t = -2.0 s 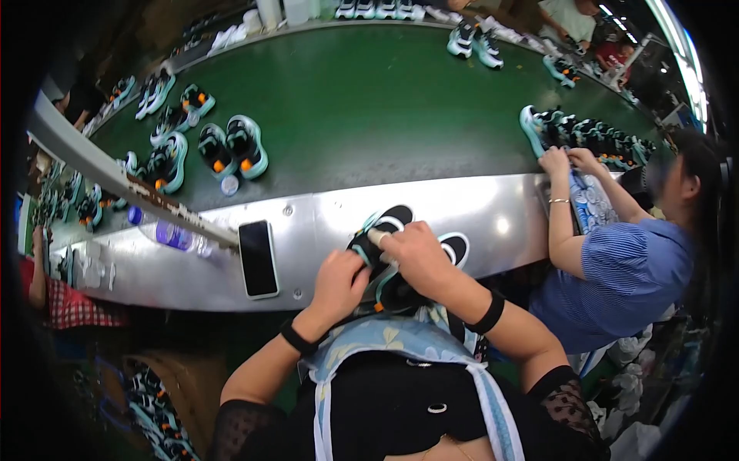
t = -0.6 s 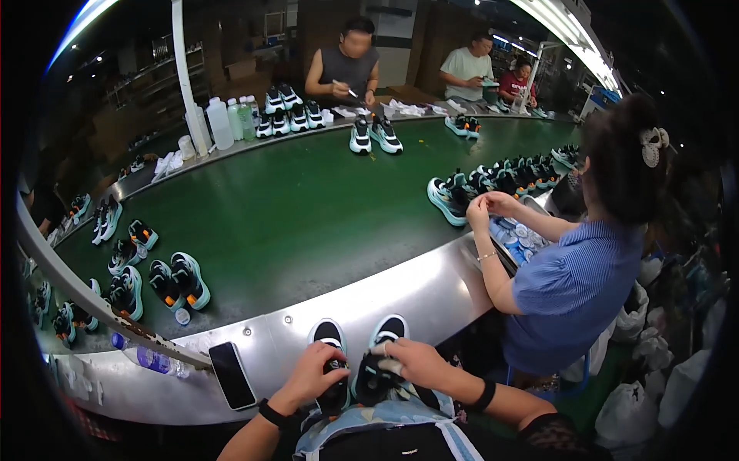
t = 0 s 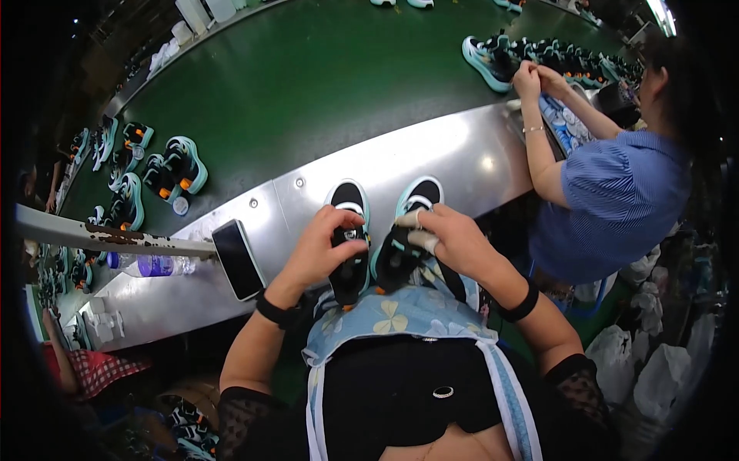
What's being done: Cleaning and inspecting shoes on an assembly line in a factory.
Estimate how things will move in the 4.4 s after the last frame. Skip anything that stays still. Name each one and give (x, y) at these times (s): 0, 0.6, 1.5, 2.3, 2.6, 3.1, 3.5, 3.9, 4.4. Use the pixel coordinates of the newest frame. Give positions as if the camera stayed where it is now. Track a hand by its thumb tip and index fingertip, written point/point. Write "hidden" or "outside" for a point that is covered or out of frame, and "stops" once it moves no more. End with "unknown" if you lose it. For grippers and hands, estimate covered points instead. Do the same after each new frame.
black and mint sneaker: (349, 236) (357, 242) (364, 221) (372, 235) (373, 235) (378, 233) (385, 217) (390, 218) (393, 214)
black and mint sneaker: (406, 230) (415, 235) (423, 232) (417, 212) (417, 209) (423, 206) (430, 186) stops
left hand: (354, 245)/(360, 221) (366, 245)/(371, 233) (391, 239)/(392, 232) (380, 243)/(385, 223) (380, 243)/(384, 220) (389, 245)/(398, 232) (379, 249)/(397, 258) (384, 239)/(402, 251) (391, 243)/(408, 248)
right hand: (411, 240)/(414, 224) (438, 219)/(436, 210) (429, 233)/(424, 215) (425, 218)/(420, 193) (427, 213)/(420, 190) (433, 210)/(426, 187) (405, 232)/(388, 213) (400, 241)/(390, 223) (409, 234)/(406, 218)

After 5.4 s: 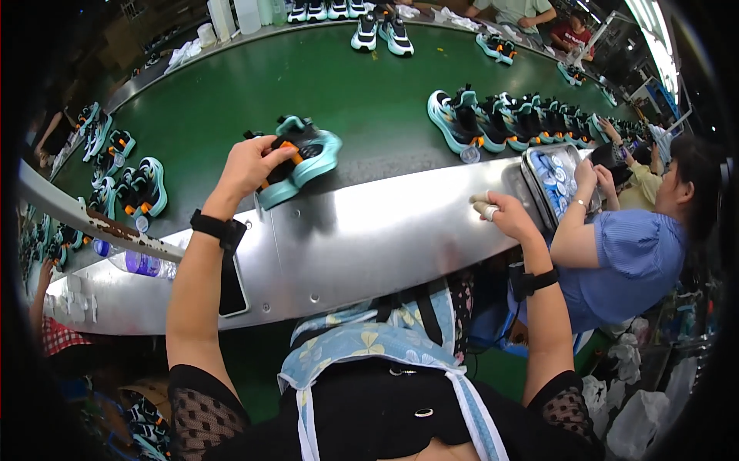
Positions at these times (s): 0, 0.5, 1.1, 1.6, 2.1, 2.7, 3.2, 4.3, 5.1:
black and mint sneaker: (273, 175) (207, 169) stops
black and mint sneaker: (309, 150) (254, 154) stops
black and mint sneaker: (451, 121) (451, 121) (445, 126) (343, 231) (348, 251) (348, 251) (352, 250) (363, 239) (354, 258)
black and mint sneaker: (471, 115) (471, 115) (465, 115) (388, 220) (390, 271) (397, 265) (397, 277) (397, 277) (408, 264)
left hand: (291, 155)/(284, 154) (281, 236)/(281, 225) (328, 261)/(331, 254) (354, 252)/(329, 228) (381, 304)/(390, 296) (393, 286)/(393, 296) (334, 261)/(330, 258) (361, 277)/(356, 269) (363, 270)/(362, 250)
right hand: (475, 208)/(472, 201) (490, 161)/(490, 139) (478, 147)/(466, 122) (390, 287)/(370, 267) (419, 266)/(394, 229) (414, 281)/(395, 260) (397, 246)/(377, 207) (369, 244)/(367, 227) (400, 272)/(399, 255)

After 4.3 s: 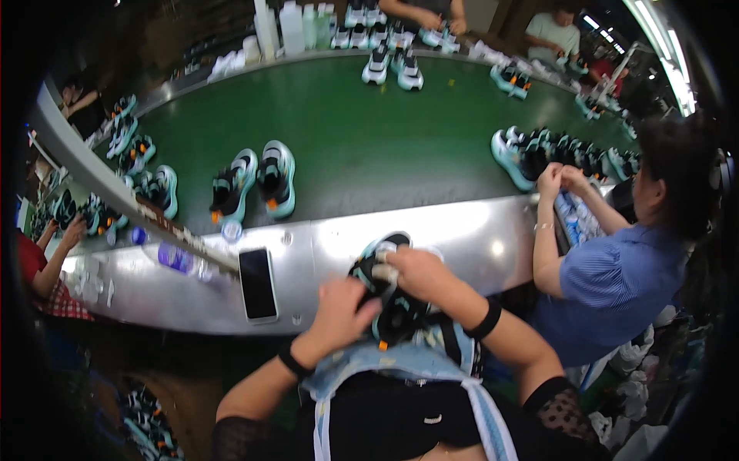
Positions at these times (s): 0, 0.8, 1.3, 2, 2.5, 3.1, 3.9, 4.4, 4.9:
black and mint sneaker: (375, 267) (365, 284) (368, 293) (375, 287) (378, 285) (381, 276) (390, 281) (396, 287) (400, 282)
black and mint sneaker: (404, 305) (414, 294) (415, 299) (421, 293) (427, 291) (436, 284) (438, 288) (438, 288) (450, 273)
left hand: (370, 301)/(366, 294) (372, 296)/(374, 278) (373, 297)/(380, 285) (378, 296)/(386, 277) (378, 293)/(389, 276) (423, 303)/(431, 311) (397, 287)/(393, 264) (407, 296)/(415, 283) (395, 313)/(381, 281)
right hand: (380, 273)/(380, 258) (406, 301)/(407, 286) (409, 305)/(419, 297) (419, 299)/(430, 285) (425, 296)/(428, 278) (431, 300)/(428, 283) (443, 274)/(437, 253) (423, 270)/(413, 250) (406, 294)/(401, 273)

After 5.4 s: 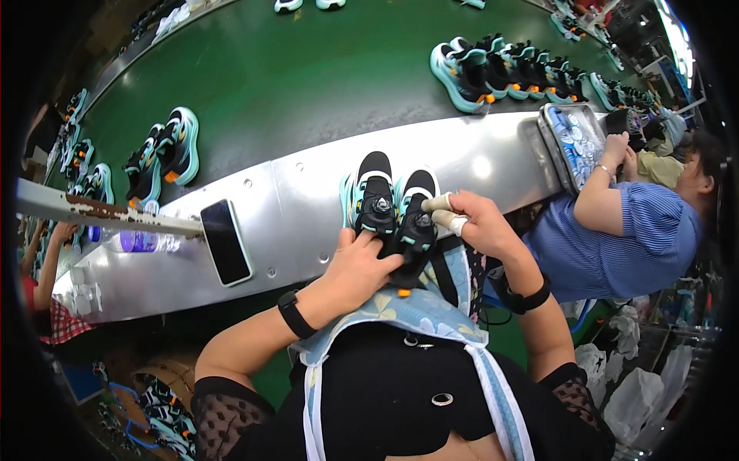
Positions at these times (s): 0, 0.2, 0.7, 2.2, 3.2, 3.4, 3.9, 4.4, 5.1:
black and mint sneaker: (373, 205) (334, 147) (217, 117) stops
black and mint sneaker: (413, 224) (378, 163) (265, 95) stops
black and mint sneaker: (458, 77) (458, 77) (463, 82) (373, 186) stops
black and mint sneaker: (479, 69) (479, 69) (484, 75) (406, 115) (420, 153) (423, 162) (428, 171) (440, 196) (425, 212)
left hand: (381, 274)/(401, 259) (330, 188)/(343, 177) (284, 178)/(288, 163) unknown
right hand: (443, 212)/(434, 203) (480, 157)/(476, 149) (496, 113)/(485, 95) (408, 155)/(423, 128) (440, 190)/(441, 179) (444, 201)/(447, 192) (446, 217)/(449, 204) (445, 243)/(448, 229) (440, 218)/(411, 184)

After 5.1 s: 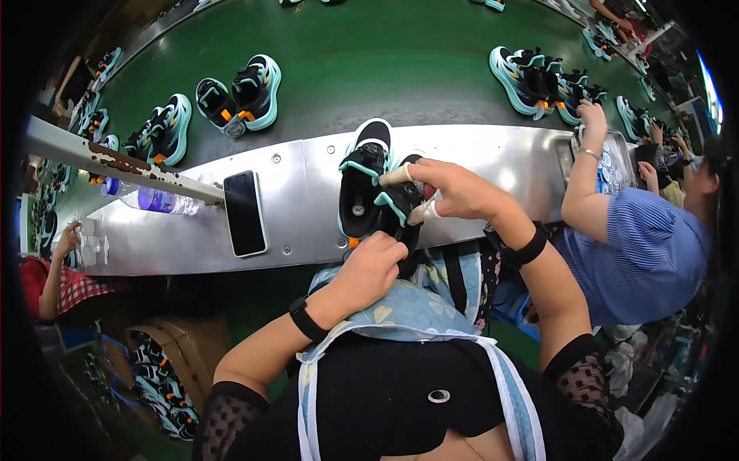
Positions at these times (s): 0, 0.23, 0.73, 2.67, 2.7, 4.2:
black and mint sneaker: (364, 179) (364, 179) (364, 179) (369, 199) (368, 202) (350, 208)
black and mint sneaker: (403, 210) (409, 210) (414, 209) (426, 222) (427, 221) (394, 235)
left hand: (393, 263)/(400, 255) (389, 253)/(392, 248) (406, 250)/(404, 262) (387, 226)/(383, 215) (395, 215)/(390, 202) (336, 195)/(343, 180)
right hand: (421, 218)/(396, 181) (435, 235)/(409, 215) (426, 229)/(422, 209) (431, 245)/(435, 229) (435, 233)/(443, 218) (382, 236)/(389, 215)

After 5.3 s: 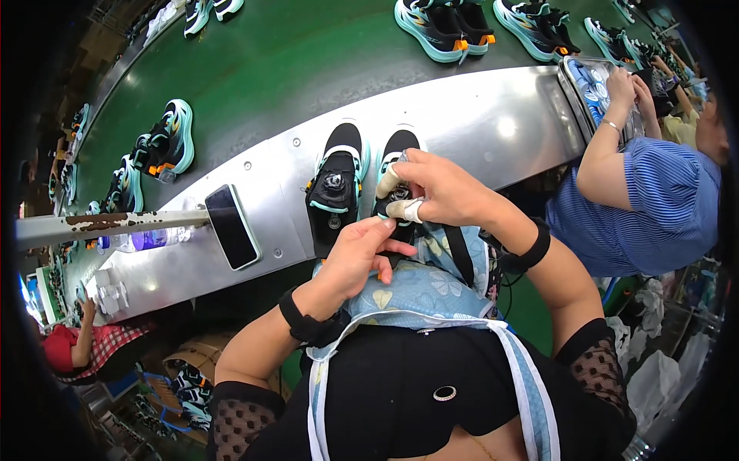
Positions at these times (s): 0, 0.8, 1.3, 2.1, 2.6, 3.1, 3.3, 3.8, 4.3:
black and mint sneaker: (337, 184) (337, 184) (346, 201) (345, 198) (344, 197) (349, 200) stops
black and mint sneaker: (397, 184) (398, 189) (400, 201) stops
left hand: (390, 218)/(404, 230) (386, 227)/(395, 231) (352, 203)/(356, 178) (358, 210)/(360, 178) (354, 210)/(337, 189) (362, 208)/(355, 184) (361, 209)/(368, 188) (371, 211)/(376, 207) (343, 226)/(363, 229)
right hand: (396, 211)/(387, 192) (421, 195)/(422, 180) (367, 162)/(353, 138) (374, 164)/(359, 144) (374, 166)/(360, 148) (379, 166)/(365, 154) (382, 165)/(369, 153) (385, 166)/(370, 154) (358, 207)/(345, 191)

